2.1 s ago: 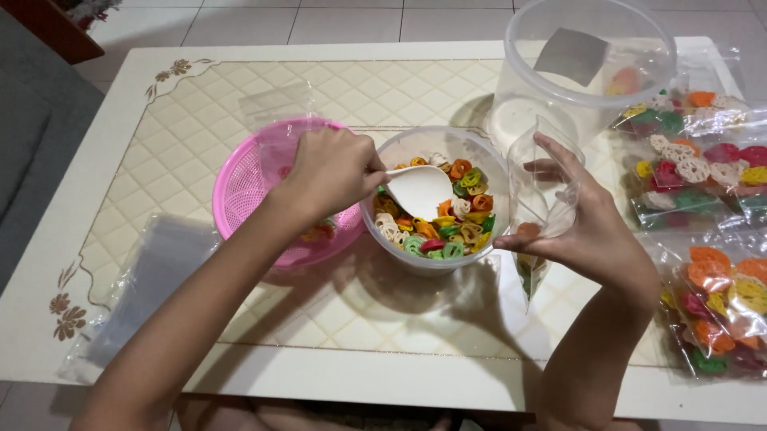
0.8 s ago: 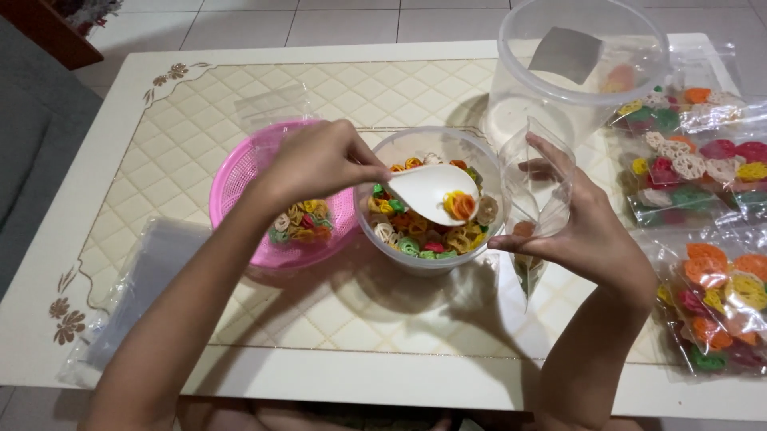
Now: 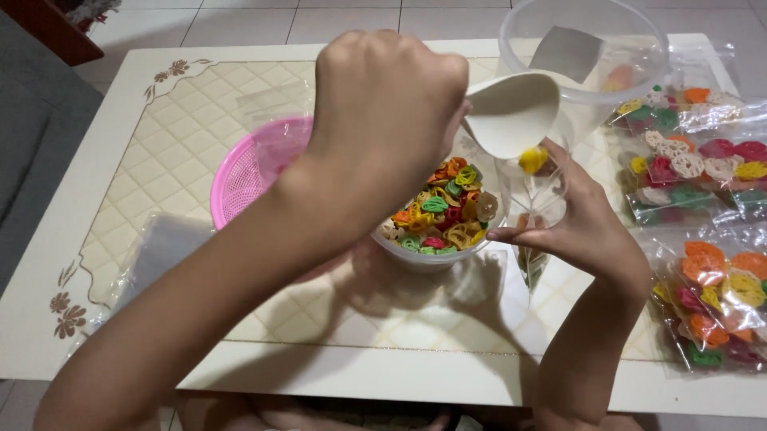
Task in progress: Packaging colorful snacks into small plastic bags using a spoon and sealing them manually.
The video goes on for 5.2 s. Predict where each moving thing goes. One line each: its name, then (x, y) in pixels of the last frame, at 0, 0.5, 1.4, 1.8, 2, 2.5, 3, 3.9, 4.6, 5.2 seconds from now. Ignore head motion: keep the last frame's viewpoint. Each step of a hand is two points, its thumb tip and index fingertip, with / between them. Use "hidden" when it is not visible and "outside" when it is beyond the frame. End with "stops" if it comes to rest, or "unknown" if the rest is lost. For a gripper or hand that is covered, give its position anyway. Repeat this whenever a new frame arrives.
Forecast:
white plastic spoon: (491, 110) (391, 147) (388, 180) stops
clear zip bag of colorful snacks: (531, 221) (550, 220) (459, 286) (440, 295) (432, 300) (448, 303) (450, 307) (453, 311) (465, 304) (456, 309)
left hand: (446, 101)/(424, 107) (367, 130)/(338, 158) (462, 345)/(450, 287) (434, 335)/(427, 306) (429, 335)/(423, 300) (438, 336)/(430, 319) (437, 324)/(435, 314) (432, 321)/(439, 315) (418, 328)/(420, 302) (419, 339)/(415, 298)
right hand: (494, 242)/(529, 140) (523, 261)/(544, 133) (545, 327)/(496, 210) (442, 362)/(444, 317) (431, 364)/(434, 327) (441, 349)/(444, 331) (430, 364)/(443, 325) (438, 348)/(448, 311) (440, 354)/(461, 292) (431, 369)/(460, 287)

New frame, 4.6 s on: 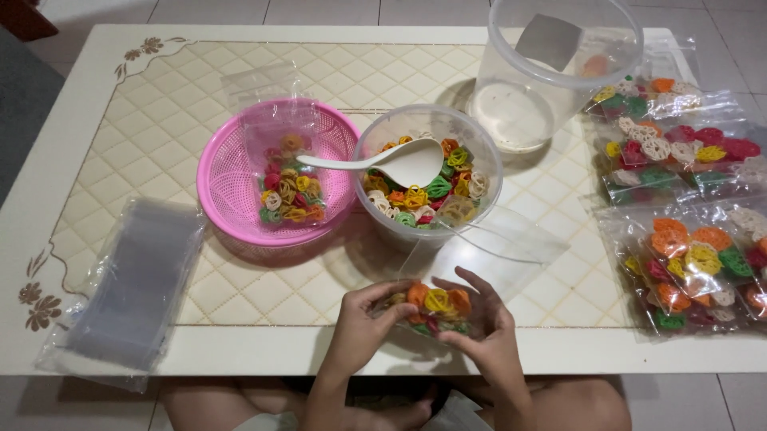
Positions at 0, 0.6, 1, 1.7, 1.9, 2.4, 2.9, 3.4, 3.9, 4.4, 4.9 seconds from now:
white plastic spoon: (385, 162) (385, 162) (385, 162) (385, 162) (387, 160) (406, 173) (394, 162) (467, 155) (439, 118) (411, 159) (407, 174)
clear zip bag of colorful snacks: (461, 283) (452, 288) (452, 298) (523, 303) (534, 279) (530, 252) (524, 247) (513, 252) (519, 249) (520, 243) (514, 240)
left hand: (417, 308)/(417, 283) (418, 317)/(412, 279) (409, 312)/(419, 283) (355, 220)/(357, 190) (377, 178)/(358, 145) (398, 166)/(377, 164) (371, 150)/(346, 159) (450, 140)/(423, 139) (427, 125)/(396, 117) (398, 160)/(376, 158) (394, 169)/(377, 168)
right hand: (439, 330)/(456, 272) (430, 346)/(455, 268) (499, 352)/(477, 272) (518, 370)/(546, 230) (514, 331)/(565, 200) (500, 294)/(543, 184) (492, 284)/(534, 175) (487, 275)/(538, 171) (496, 270)/(543, 167) (494, 270)/(537, 163) (488, 268)/(529, 163)

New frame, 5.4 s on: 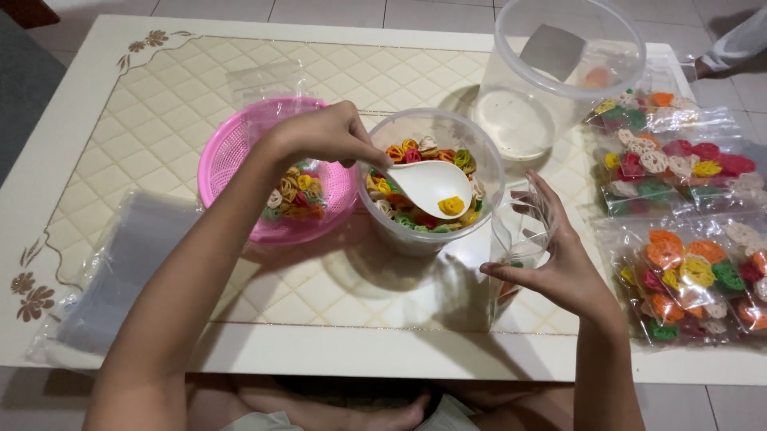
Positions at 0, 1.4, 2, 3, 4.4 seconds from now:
white plastic spoon: (413, 181) (395, 166) (381, 173) stops
clear zip bag of colorful snacks: (515, 248) (544, 280) (487, 269) (452, 266) (457, 310)
left hand: (390, 170)/(372, 178) (386, 172)/(361, 168) (484, 299)/(483, 268) (443, 294)/(443, 257) (425, 294)/(426, 288)
right hand: (488, 274)/(532, 172) (561, 333)/(553, 183) (551, 317)/(545, 191) (442, 336)/(484, 247) (457, 303)/(463, 299)

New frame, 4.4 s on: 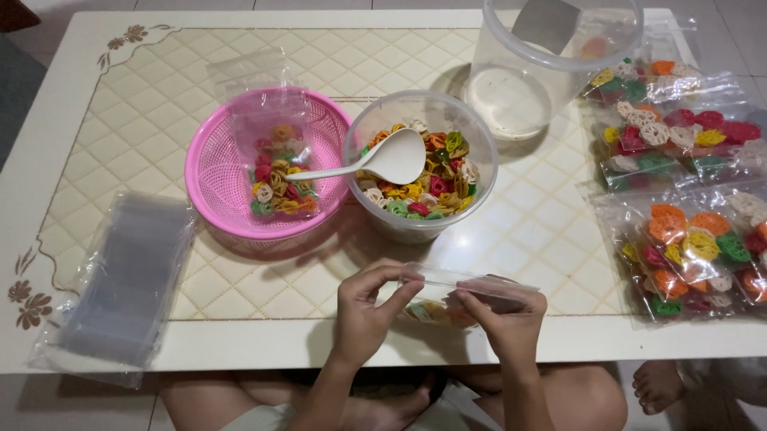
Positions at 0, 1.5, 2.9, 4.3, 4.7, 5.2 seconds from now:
clear zip bag of colorful snacks: (455, 299) (441, 302) (442, 303) (269, 147) (272, 155) (272, 155)
left hand: (421, 285)/(421, 278) (436, 302)/(436, 297) (430, 300)/(427, 293) (253, 138)/(228, 105) (192, 152)/(151, 136) (182, 253)/(141, 228)
right hand: (455, 292)/(461, 287) (443, 302)/(448, 298) (496, 310)/(447, 294) (468, 304)/(456, 289) (462, 308)/(450, 293) (461, 309)/(449, 295)

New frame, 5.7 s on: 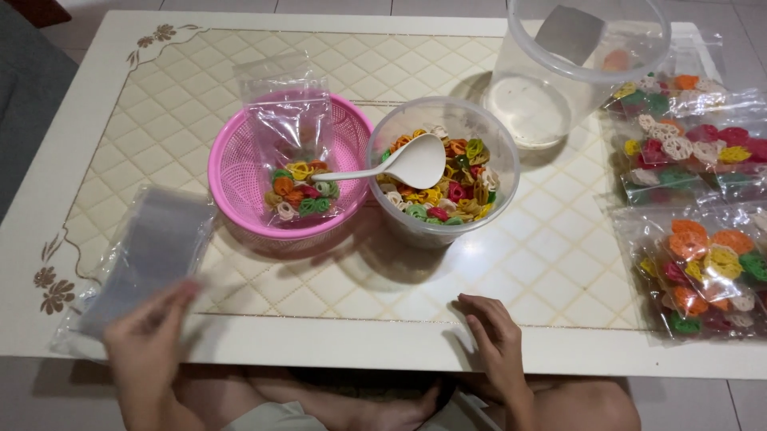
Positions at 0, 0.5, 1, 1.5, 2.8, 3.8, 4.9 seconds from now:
clear zip bag: (162, 305) (396, 368) (397, 344) (425, 344) (430, 346) (463, 321) (442, 332)
left hand: (194, 294)/(188, 283) (392, 346)/(393, 299) (387, 312)/(370, 293) (377, 307)/(376, 271) (433, 342)/(415, 331) (412, 335)/(407, 335) (399, 316)/(396, 294)
right hand: (469, 316)/(459, 299) (426, 339)/(407, 340) (448, 335)/(443, 346) (480, 342)/(472, 355) (431, 350)/(428, 351) (432, 355)/(449, 374) (405, 372)/(411, 294)

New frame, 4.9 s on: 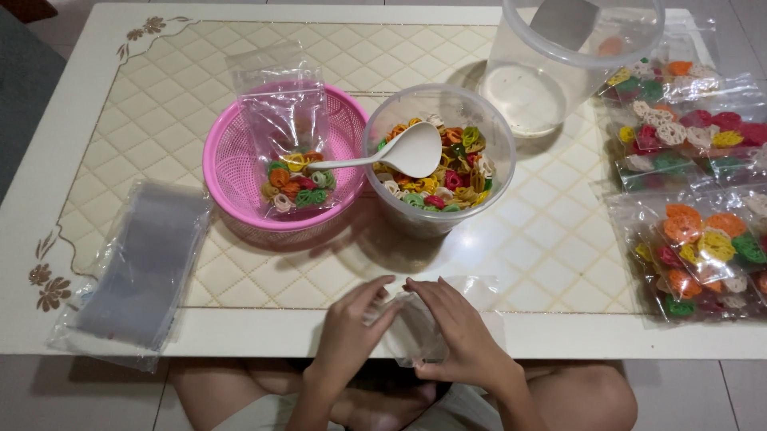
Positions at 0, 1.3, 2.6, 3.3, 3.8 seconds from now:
white plastic spoon: (387, 154) (387, 154) (404, 146) (421, 153) (409, 145)
clear zip bag: (441, 321) (421, 317) (512, 244) (517, 224) (518, 224)
left hand: (398, 306)/(395, 285) (424, 368)/(430, 331) (380, 138)/(383, 138) (399, 144)/(393, 148) (388, 132)/(381, 136)
right hand: (405, 361)/(410, 284) (394, 350)/(396, 290) (484, 272)/(533, 188) (480, 247)/(534, 167) (485, 247)/(539, 167)

